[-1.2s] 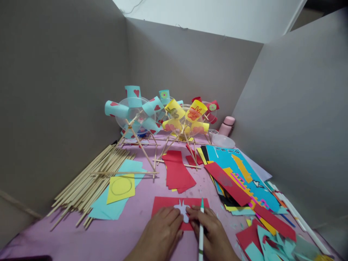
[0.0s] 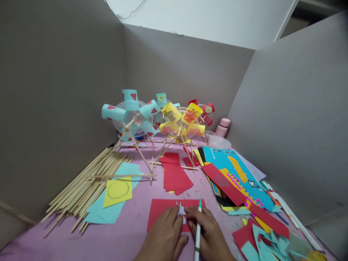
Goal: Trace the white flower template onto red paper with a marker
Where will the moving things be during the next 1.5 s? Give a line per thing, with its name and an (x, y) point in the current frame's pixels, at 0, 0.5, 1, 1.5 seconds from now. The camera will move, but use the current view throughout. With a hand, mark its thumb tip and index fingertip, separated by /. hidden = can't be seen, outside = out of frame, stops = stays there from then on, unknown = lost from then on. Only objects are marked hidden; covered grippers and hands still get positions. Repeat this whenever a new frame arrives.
white marker with green tip: (198, 231) (220, 215) (222, 225) (210, 239)
left hand: (182, 236)/(185, 219) (182, 235)/(185, 219) (188, 233)/(189, 217) (190, 244)/(187, 255)
right hand: (193, 223)/(183, 214) (207, 203)/(212, 203) (208, 210)/(212, 208) (195, 232)/(201, 227)

